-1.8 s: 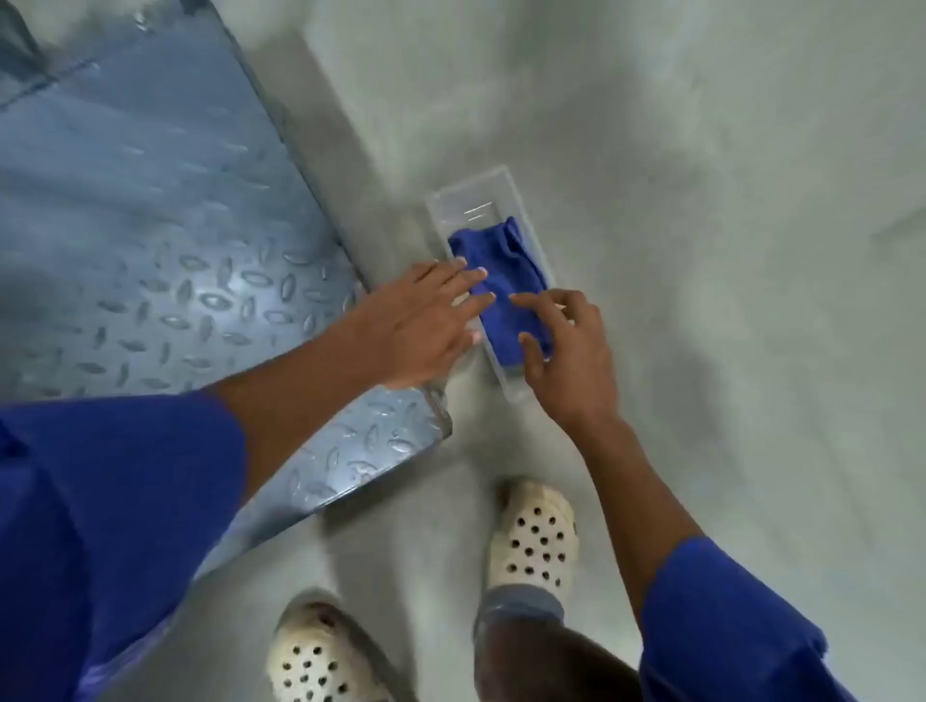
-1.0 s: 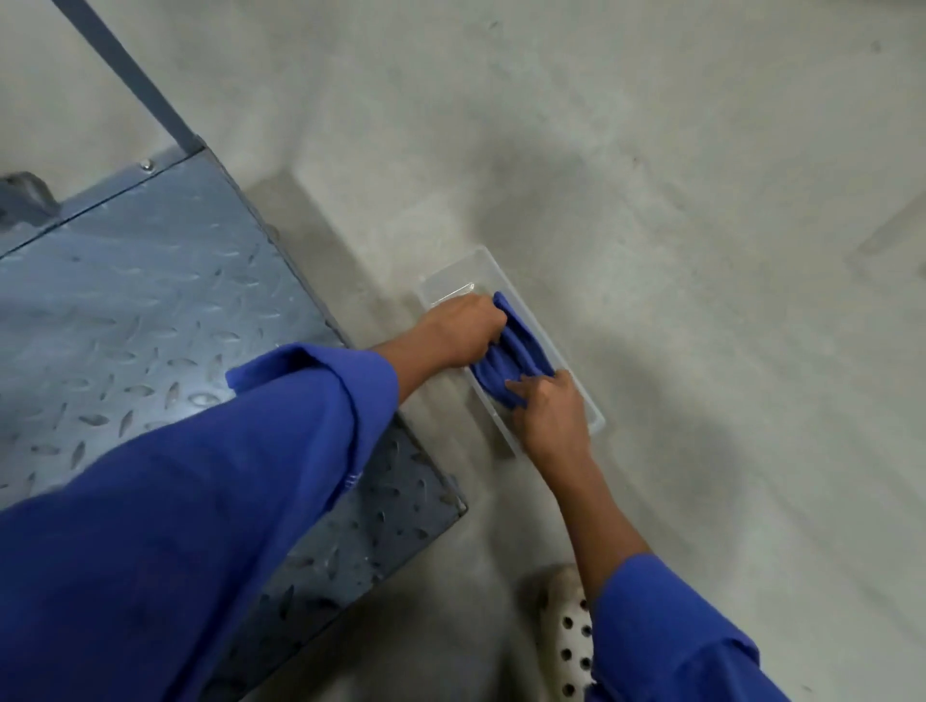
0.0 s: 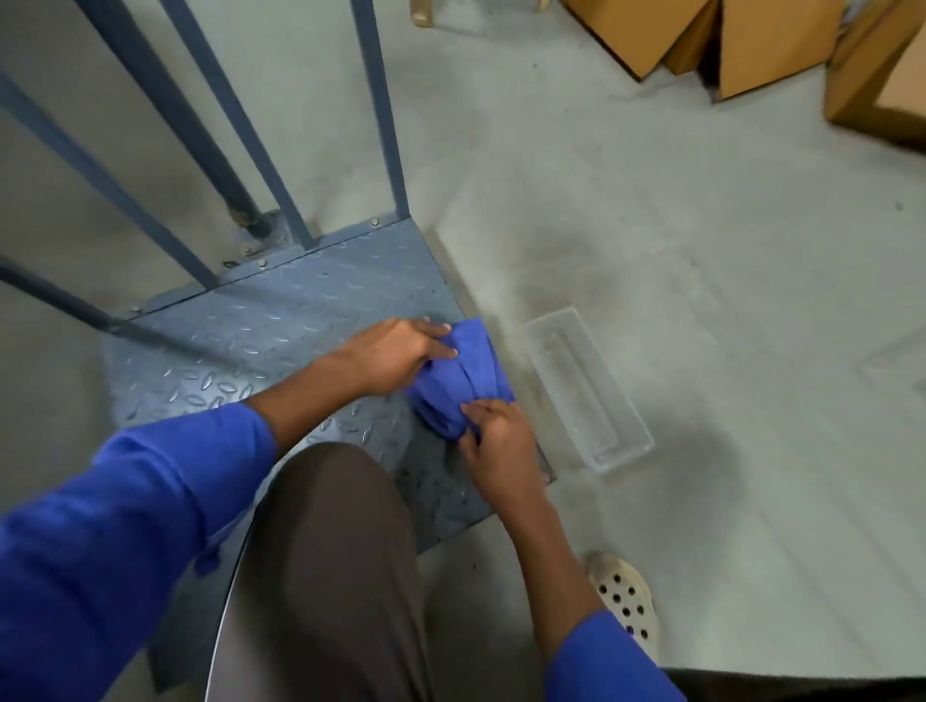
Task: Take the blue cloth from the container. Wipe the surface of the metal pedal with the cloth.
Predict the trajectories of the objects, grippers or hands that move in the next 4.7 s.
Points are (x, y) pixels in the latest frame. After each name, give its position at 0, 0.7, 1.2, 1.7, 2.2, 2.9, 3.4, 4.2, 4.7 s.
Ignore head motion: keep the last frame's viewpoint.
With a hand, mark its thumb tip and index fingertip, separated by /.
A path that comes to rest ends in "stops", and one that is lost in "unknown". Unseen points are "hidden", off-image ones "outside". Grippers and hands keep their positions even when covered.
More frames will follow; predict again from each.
blue cloth: (460, 381) (454, 391) (462, 434) (459, 401) (470, 463) (463, 458) (455, 424) (430, 392) (409, 353)
left hand: (421, 355)/(456, 341) (387, 427)/(370, 403) (389, 438)/(359, 405) (395, 429)/(373, 391) (385, 427)/(366, 390) (384, 424)/(364, 386) (382, 416)/(360, 378) (377, 388)/(353, 352) (373, 385)/(352, 357)
right hand: (475, 431)/(469, 406) (439, 403)/(433, 360) (451, 437)/(459, 404) (444, 396)/(454, 350) (446, 467)/(459, 414) (444, 457)/(448, 409) (437, 421)/(443, 374) (413, 398)/(403, 356) (395, 364)/(377, 326)

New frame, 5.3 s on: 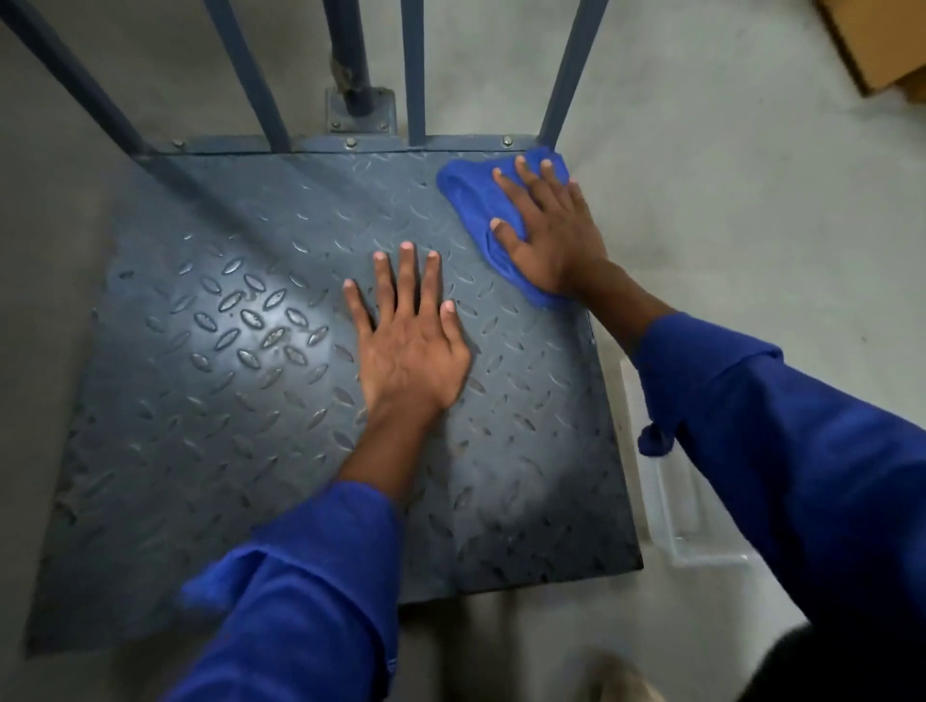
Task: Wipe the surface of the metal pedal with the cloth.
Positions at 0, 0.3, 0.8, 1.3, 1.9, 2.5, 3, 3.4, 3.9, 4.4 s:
blue cloth: (514, 221) (545, 238) (525, 244) (534, 268) (527, 369) (540, 500) (562, 493) (541, 514) (533, 442) (526, 349)
left hand: (444, 296)/(423, 244) (445, 287)/(422, 236) (441, 286)/(419, 236) (439, 325)/(408, 273) (440, 402)/(413, 337) (431, 421)/(413, 355) (440, 412)/(415, 347) (445, 406)/(421, 339) (441, 362)/(428, 305) (441, 328)/(424, 274)
right hand: (492, 218)/(500, 168) (528, 225)/(551, 178) (510, 238)/(524, 186) (511, 268)/(528, 211) (502, 385)/(500, 308) (535, 522)/(507, 451) (559, 506)/(529, 438) (534, 526)/(495, 464) (525, 463)/(496, 398) (487, 357)/(488, 288)

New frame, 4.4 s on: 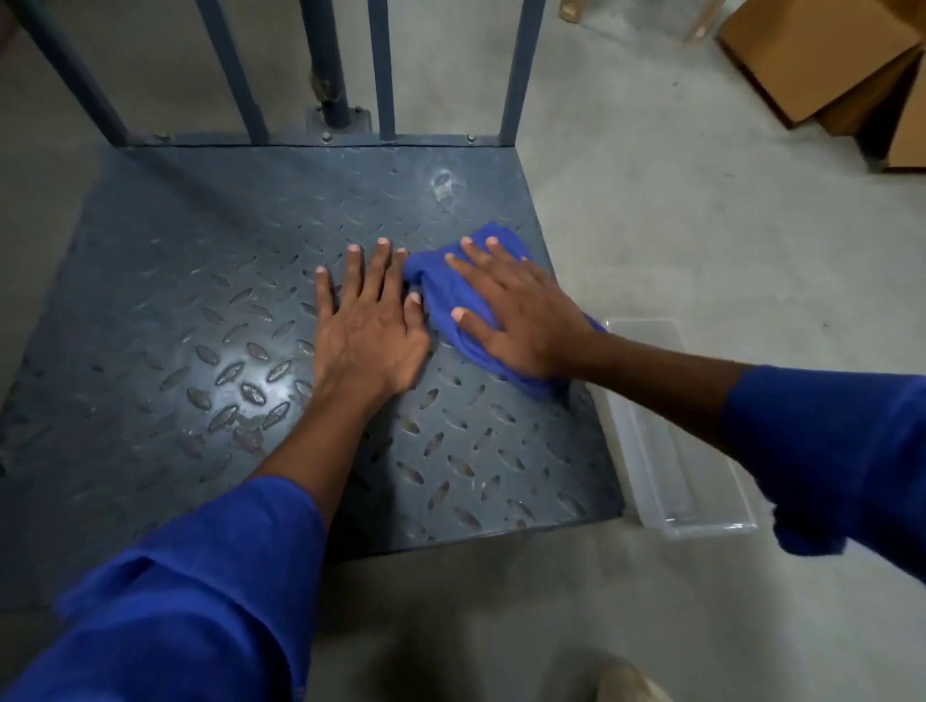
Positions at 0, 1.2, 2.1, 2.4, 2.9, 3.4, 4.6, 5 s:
blue cloth: (495, 305) (422, 217) (460, 280) (466, 326) (468, 400) (460, 430) (499, 347) (526, 330)
left hand: (410, 287)/(393, 241) (329, 233)/(306, 192) (373, 294)/(353, 246) (384, 308)/(364, 259) (366, 358)/(364, 296) (354, 373)/(362, 311) (374, 370)/(366, 307) (369, 345)/(359, 278)
right hand: (456, 309)/(455, 253) (384, 214)/(377, 172) (435, 304)/(418, 244) (431, 355)/(412, 285) (453, 440)/(412, 372) (442, 462)/(403, 392) (478, 351)/(476, 292) (496, 331)/(503, 272)

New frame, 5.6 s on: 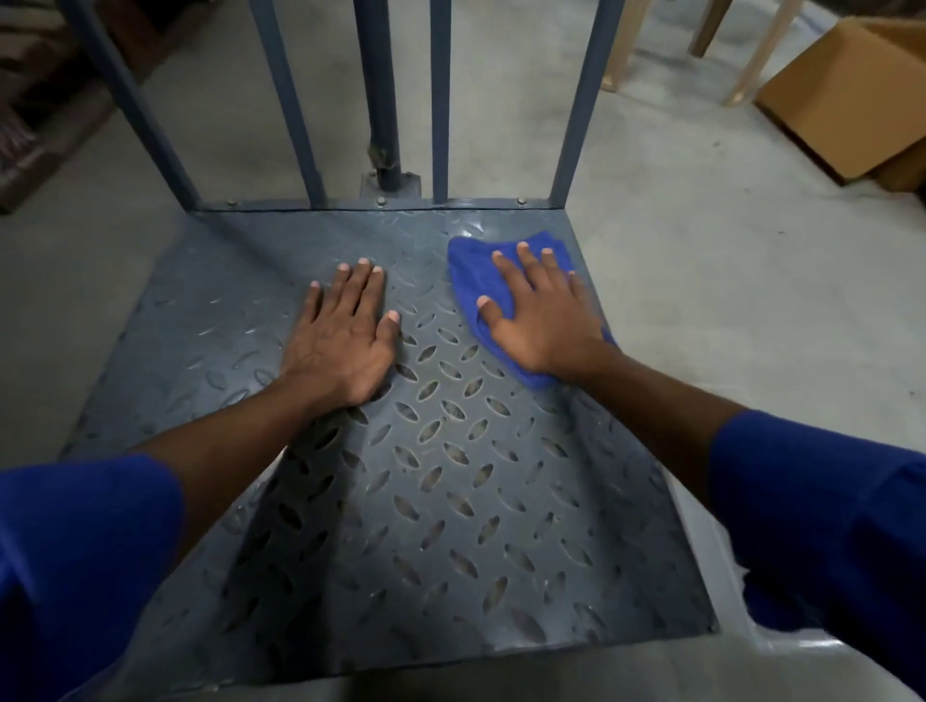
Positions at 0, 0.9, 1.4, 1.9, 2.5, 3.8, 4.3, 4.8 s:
blue cloth: (522, 301) (527, 265) (447, 288) (460, 365) (501, 378) (470, 556) (489, 501) (514, 502)
left hand: (393, 303)/(374, 258) (393, 300)/(366, 253) (371, 328)/(335, 280) (347, 386)/(346, 325) (357, 428)/(353, 360) (359, 493)/(365, 415) (384, 484)/(380, 403) (393, 457)/(384, 384)
right hand: (479, 295)/(498, 248) (494, 256)/(514, 223) (417, 286)/(421, 244) (445, 386)/(420, 329) (473, 396)/(461, 326) (456, 588)/(413, 504) (450, 525)/(419, 451) (486, 533)/(454, 450)

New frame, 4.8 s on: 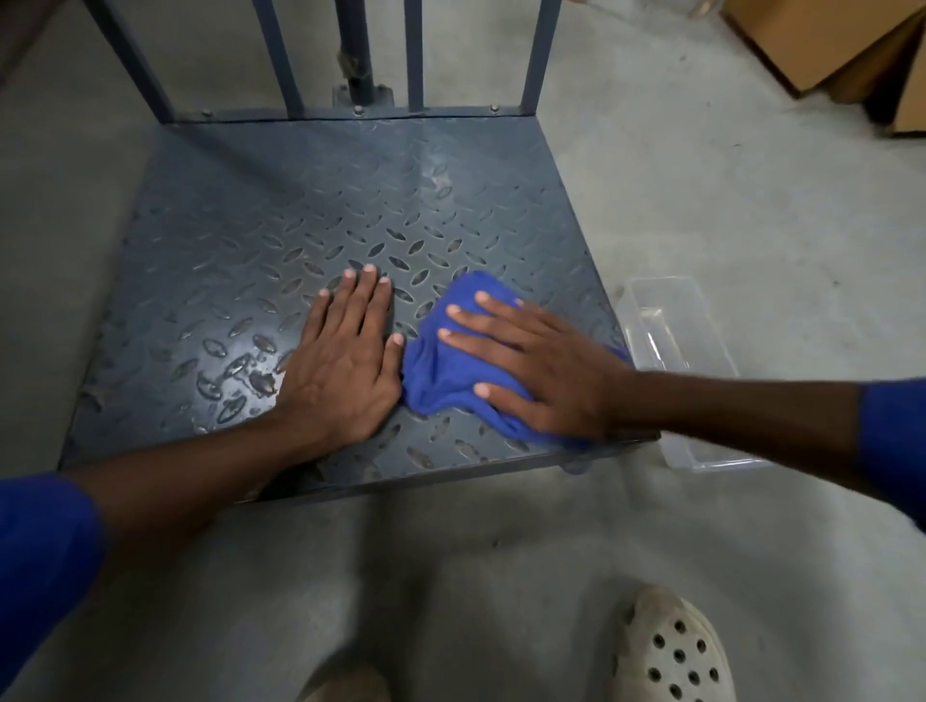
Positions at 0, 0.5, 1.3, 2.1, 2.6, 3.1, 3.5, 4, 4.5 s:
blue cloth: (499, 358) (471, 297) (530, 217) (419, 160) (496, 164) (548, 222) (487, 275) (496, 365) (456, 391)
left hand: (396, 327)/(380, 274) (392, 287)/(374, 233) (398, 223)/(376, 179) (404, 193)/(369, 151) (404, 191)/(372, 150) (397, 205)/(371, 165) (381, 250)/(355, 208) (364, 299)/(340, 253) (357, 320)/(333, 266)
right hand: (478, 382)/(447, 321) (439, 317)/(422, 265) (496, 202)/(519, 168) (387, 150)/(385, 120) (457, 149)/(473, 121) (515, 206)/(538, 175) (455, 260)/(468, 216) (454, 351)/(474, 299) (413, 377)/(435, 322)

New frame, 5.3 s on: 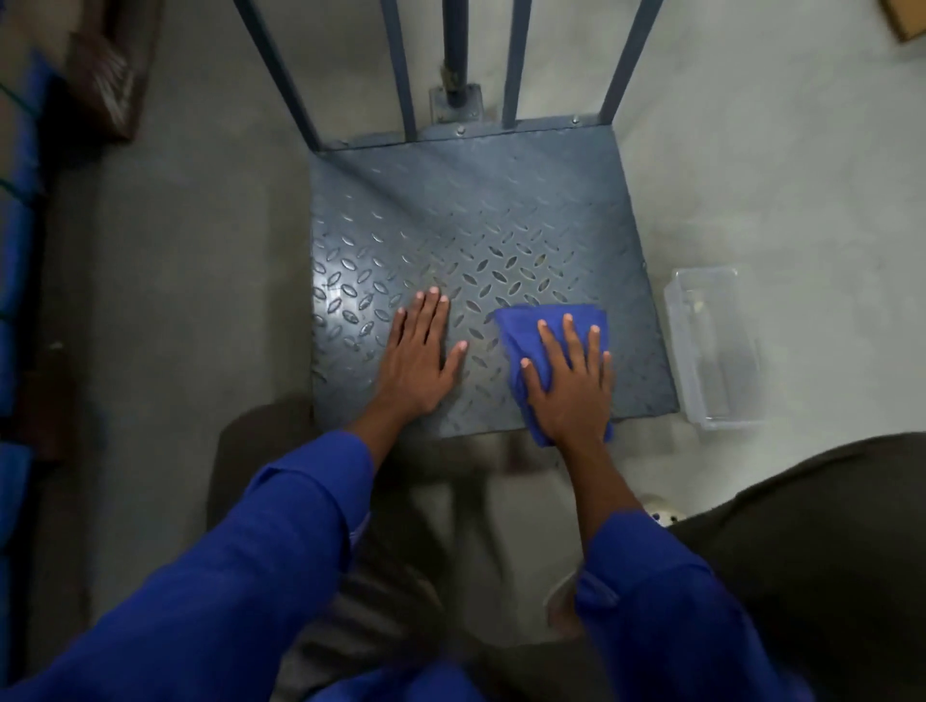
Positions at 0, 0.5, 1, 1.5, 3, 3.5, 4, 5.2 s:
blue cloth: (556, 366) (523, 341) (521, 325) (529, 316) (505, 284) (489, 256) (477, 242) (496, 194)
left hand: (459, 337)/(439, 293) (420, 337)/(395, 293) (419, 339)/(395, 293) (418, 336)/(393, 291) (402, 288)/(386, 248) (403, 287)/(387, 247) (400, 254)/(389, 216) (402, 254)/(388, 215)
right hand: (531, 356)/(550, 320) (499, 340)/(518, 297) (492, 314)/(518, 277) (500, 299)/(533, 269) (473, 274)/(498, 240) (458, 247)/(481, 214) (448, 235)/(467, 200) (463, 184)/(485, 155)

